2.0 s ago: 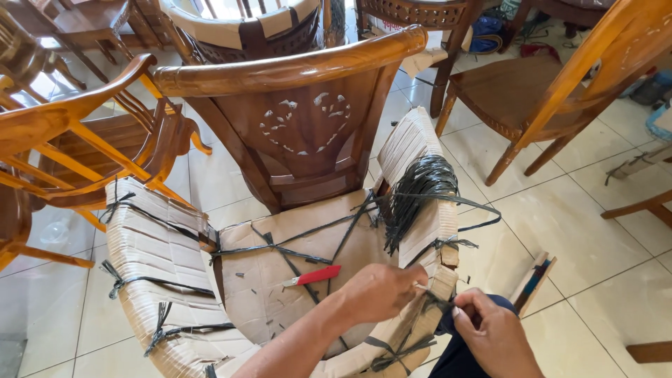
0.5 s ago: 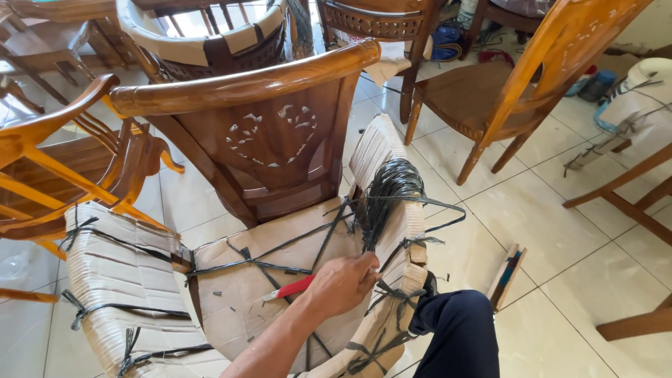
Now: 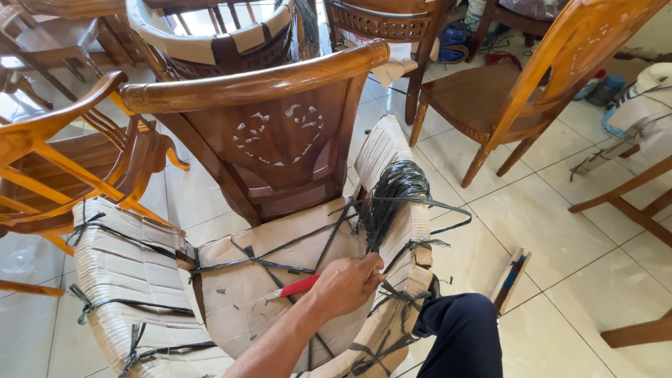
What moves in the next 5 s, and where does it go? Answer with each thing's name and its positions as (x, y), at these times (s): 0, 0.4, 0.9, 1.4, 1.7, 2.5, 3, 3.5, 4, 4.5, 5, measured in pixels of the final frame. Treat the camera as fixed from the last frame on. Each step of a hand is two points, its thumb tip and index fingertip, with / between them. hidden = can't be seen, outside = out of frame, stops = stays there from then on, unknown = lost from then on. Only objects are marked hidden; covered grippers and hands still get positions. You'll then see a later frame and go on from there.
black plastic twine strand: (441, 205) (441, 205) (441, 205) (397, 266) (386, 239) (407, 223) (342, 271) (195, 344) (226, 319) (229, 352) (184, 353)
left hand: (382, 277)/(376, 268) (376, 270)/(371, 264) (368, 254)/(356, 260) (403, 268)/(379, 219) (350, 227)/(350, 246) (251, 185)/(263, 206) (350, 283)/(348, 246) (163, 358)/(173, 344) outside (236, 375)/(243, 367) outside

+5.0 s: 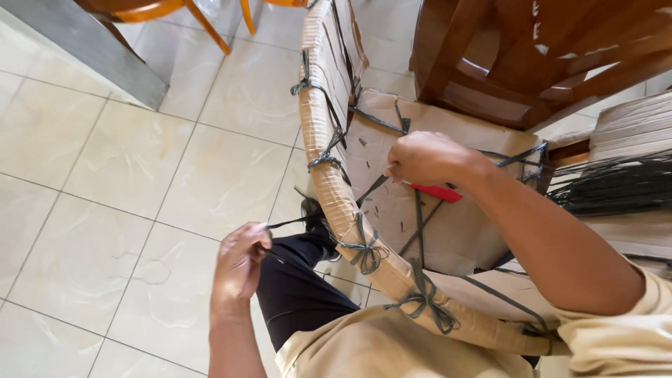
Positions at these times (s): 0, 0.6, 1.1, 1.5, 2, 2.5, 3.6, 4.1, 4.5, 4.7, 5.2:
black plastic twine strand: (368, 192) (353, 194) (316, 202) (325, 197) (321, 199) (312, 200) (316, 202) (324, 213) (328, 204) (333, 202) (335, 202)
left hand: (264, 228)/(266, 240) (307, 211)/(315, 191) (329, 208)/(332, 208) (307, 194)/(314, 192) (301, 192)/(307, 197) (295, 189)/(303, 208) (315, 212)/(312, 189) (284, 227)/(284, 231) (248, 219)/(267, 219) (308, 223)/(300, 199) (316, 192)/(321, 205)
right hand: (390, 174)/(401, 175) (352, 182)/(368, 180) (325, 212)/(299, 179) (329, 194)/(323, 187) (334, 189)/(333, 181) (321, 211)/(320, 198) (319, 193)/(319, 190) (331, 201)/(344, 199) (344, 188)/(355, 189) stops

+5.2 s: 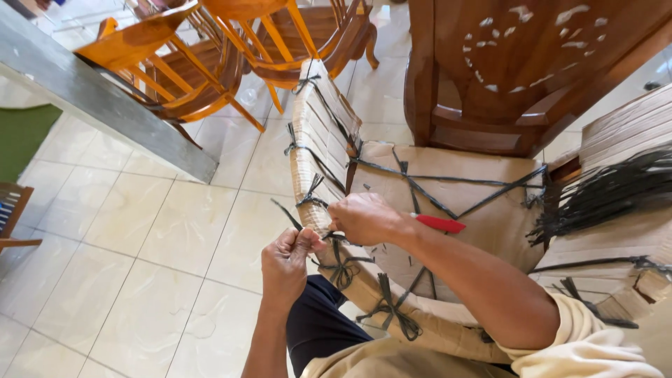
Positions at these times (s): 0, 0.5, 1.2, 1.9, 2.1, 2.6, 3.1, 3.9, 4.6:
black plastic twine strand: (328, 235) (326, 233) (330, 233) (319, 230) (317, 231) (315, 228) (317, 236) (319, 231) (313, 235)
left hand: (309, 228)/(317, 239) (319, 229)/(319, 221) (314, 225)/(313, 225) (312, 223)/(310, 222) (312, 221)/(310, 221) (301, 226)/(297, 214) (312, 231)/(299, 214) (308, 248)/(294, 242) (306, 256)/(289, 246)
right hand: (333, 227)/(344, 223) (328, 227)/(335, 225) (325, 224)/(324, 221) (323, 221)/(325, 217) (324, 220)/(325, 217) (327, 227)/(317, 225) (328, 234)/(321, 231) (324, 210)/(326, 212) (399, 165)/(400, 169)

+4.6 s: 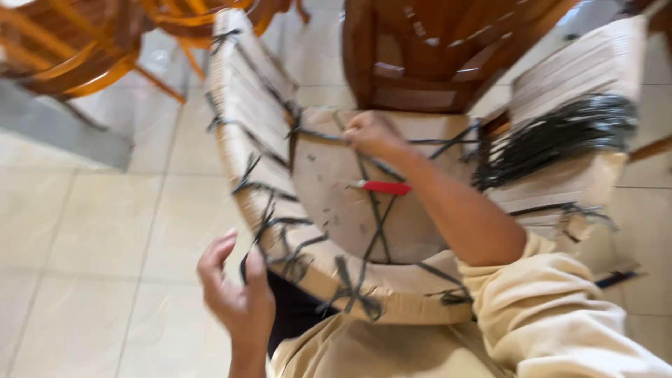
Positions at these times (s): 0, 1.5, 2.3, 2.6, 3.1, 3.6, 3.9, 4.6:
black plastic twine strand: hidden (465, 75) (371, 64) (364, 81) (369, 176) (397, 138) (375, 102) (368, 106)
left hand: (255, 252)/(233, 244) (464, 103)/(449, 47) (252, 80)/(266, 92) (351, 92)/(330, 62) (397, 100)/(399, 108) (396, 106)/(395, 103) (364, 88)/(368, 88) (337, 79)/(344, 88)
right hand: (347, 136)/(349, 140) (485, 57)/(484, 54) (485, 36)/(480, 61) (439, 69)/(438, 73) (404, 72)/(416, 105) (403, 88)/(398, 78) (382, 101)/(379, 112) (381, 102)/(383, 119)

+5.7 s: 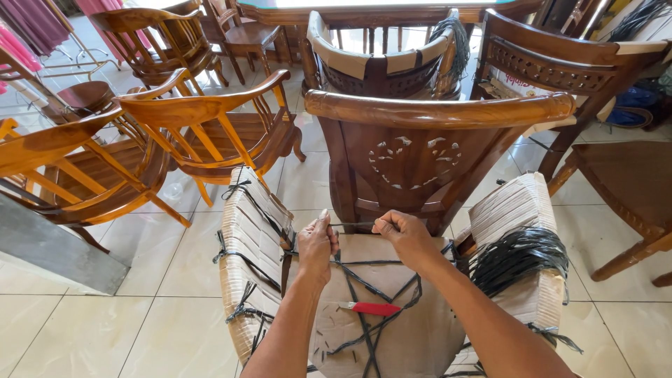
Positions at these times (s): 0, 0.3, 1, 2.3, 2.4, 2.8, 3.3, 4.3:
left hand: (326, 212)/(329, 231) (329, 212)/(333, 234) (345, 225)/(346, 235) (343, 220)/(344, 235) (345, 222)/(344, 235) (339, 218)/(340, 235) stops
right hand: (377, 221)/(377, 232) (380, 219)/(380, 230) (392, 212)/(390, 224) stops

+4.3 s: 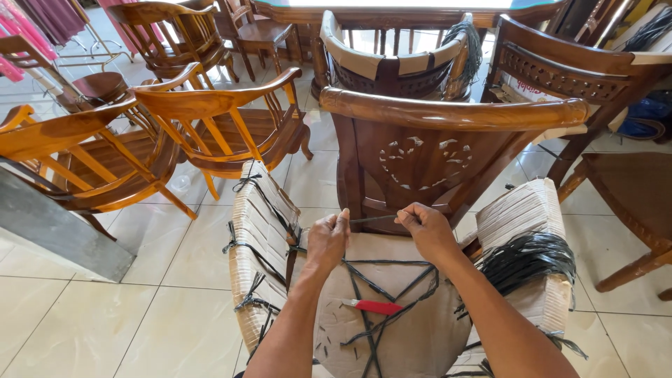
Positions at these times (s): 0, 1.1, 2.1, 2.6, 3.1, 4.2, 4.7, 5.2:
black plastic twine strand: (373, 218) (372, 213) (302, 261) (244, 242) (280, 216) (251, 200) (247, 204) (251, 210)
left hand: (347, 210)/(348, 235) (346, 206)/(346, 219) (291, 273)/(302, 276) (200, 222)/(212, 225) (233, 189)/(236, 193) (249, 190)/(254, 200) (248, 191)/(251, 201) (237, 189)/(231, 186)
right hand: (399, 212)/(399, 221) (401, 214)/(401, 223) (301, 257)/(306, 262) (317, 225)/(326, 233) (287, 191)/(294, 197) (256, 197)/(254, 189) (246, 205)/(247, 195) (257, 206)/(260, 211)

